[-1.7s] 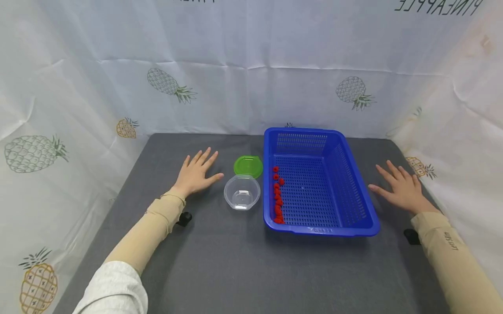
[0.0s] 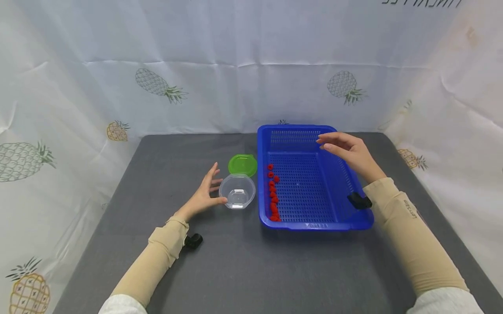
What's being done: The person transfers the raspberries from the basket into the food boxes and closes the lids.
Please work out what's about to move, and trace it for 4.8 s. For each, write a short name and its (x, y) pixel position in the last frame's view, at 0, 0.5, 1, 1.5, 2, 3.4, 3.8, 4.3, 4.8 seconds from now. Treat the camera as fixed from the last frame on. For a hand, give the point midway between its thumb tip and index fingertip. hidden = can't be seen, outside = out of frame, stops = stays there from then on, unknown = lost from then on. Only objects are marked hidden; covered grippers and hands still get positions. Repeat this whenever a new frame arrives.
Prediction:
red raspberry: (277, 179) (277, 179) (277, 179) (277, 179) (275, 177) (279, 175) (281, 167) (278, 162) (274, 159)
left hand: (222, 182) (227, 188) (230, 191) stops
right hand: (325, 142) (295, 145) (281, 161) (280, 171) (274, 178) (279, 177) (282, 169) (280, 162) (276, 160)

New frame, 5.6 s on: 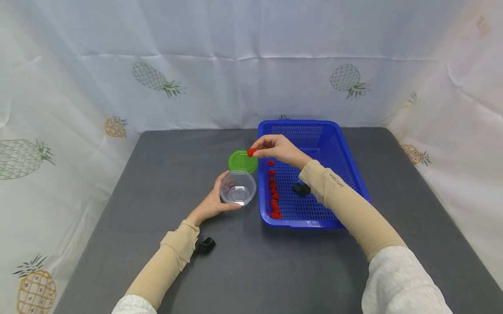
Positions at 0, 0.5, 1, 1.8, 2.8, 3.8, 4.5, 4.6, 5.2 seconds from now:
red raspberry: (251, 153) (237, 160) (227, 171) (230, 179) (228, 193) stops
right hand: (253, 152) (238, 158) (227, 171) (229, 177) (228, 174) (260, 149) (272, 150) (272, 152) (270, 162)

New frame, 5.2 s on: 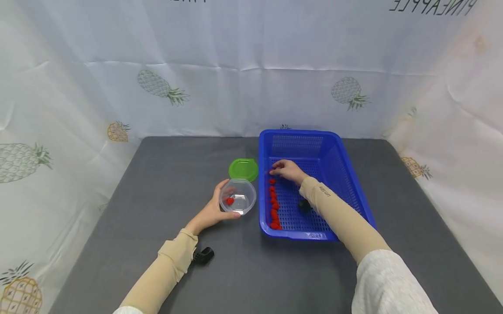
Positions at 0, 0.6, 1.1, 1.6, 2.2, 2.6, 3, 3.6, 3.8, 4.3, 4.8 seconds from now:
red raspberry: (272, 171) (272, 172) (273, 172) (273, 165) (271, 152) (258, 154) (245, 163) (231, 182) (232, 183) (233, 185) (236, 186)
right hand: (272, 170) (272, 173) (272, 175) (274, 166) (271, 152) (257, 155) (244, 164) (231, 183) (231, 184) (231, 184) (235, 185)

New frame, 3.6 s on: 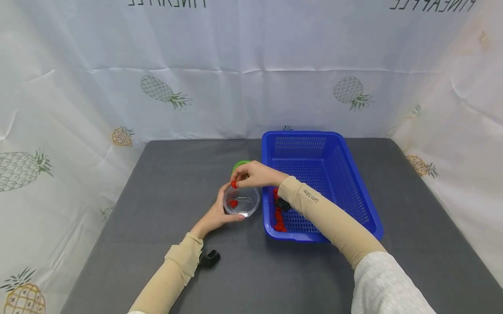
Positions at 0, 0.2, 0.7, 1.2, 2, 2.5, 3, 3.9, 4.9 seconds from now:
red raspberry: (234, 184) (235, 185) (236, 187) (240, 188) (237, 199) stops
right hand: (234, 185) (234, 186) (234, 187) (238, 187) (231, 180) (240, 162) (270, 151) (278, 175) (278, 185)

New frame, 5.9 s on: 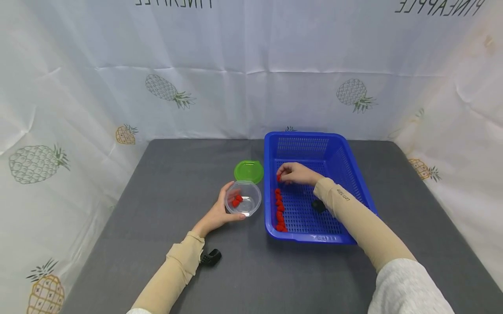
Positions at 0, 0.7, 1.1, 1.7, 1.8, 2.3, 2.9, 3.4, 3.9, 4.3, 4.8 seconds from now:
red raspberry: (279, 178) (274, 167) (272, 163) (264, 161) (261, 162) (247, 169) (236, 176) (235, 184) (236, 188) (236, 194) (236, 194)
right hand: (279, 178) (273, 169) (273, 163) (263, 163) (260, 164) (246, 170) (236, 178) (235, 185) (236, 190) (235, 188) (232, 186)

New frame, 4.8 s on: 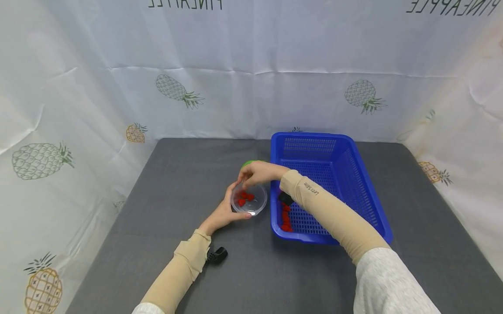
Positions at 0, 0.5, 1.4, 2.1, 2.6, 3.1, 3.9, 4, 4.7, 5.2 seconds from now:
red raspberry: (285, 192) (285, 192) (285, 192) (285, 192) (285, 192) (284, 191) (286, 183) (285, 180) (284, 165) (274, 161)
right hand: (240, 187) (241, 180) (278, 163) (285, 176) (283, 185) (285, 191) (286, 184) (286, 181) (284, 164) (275, 161)

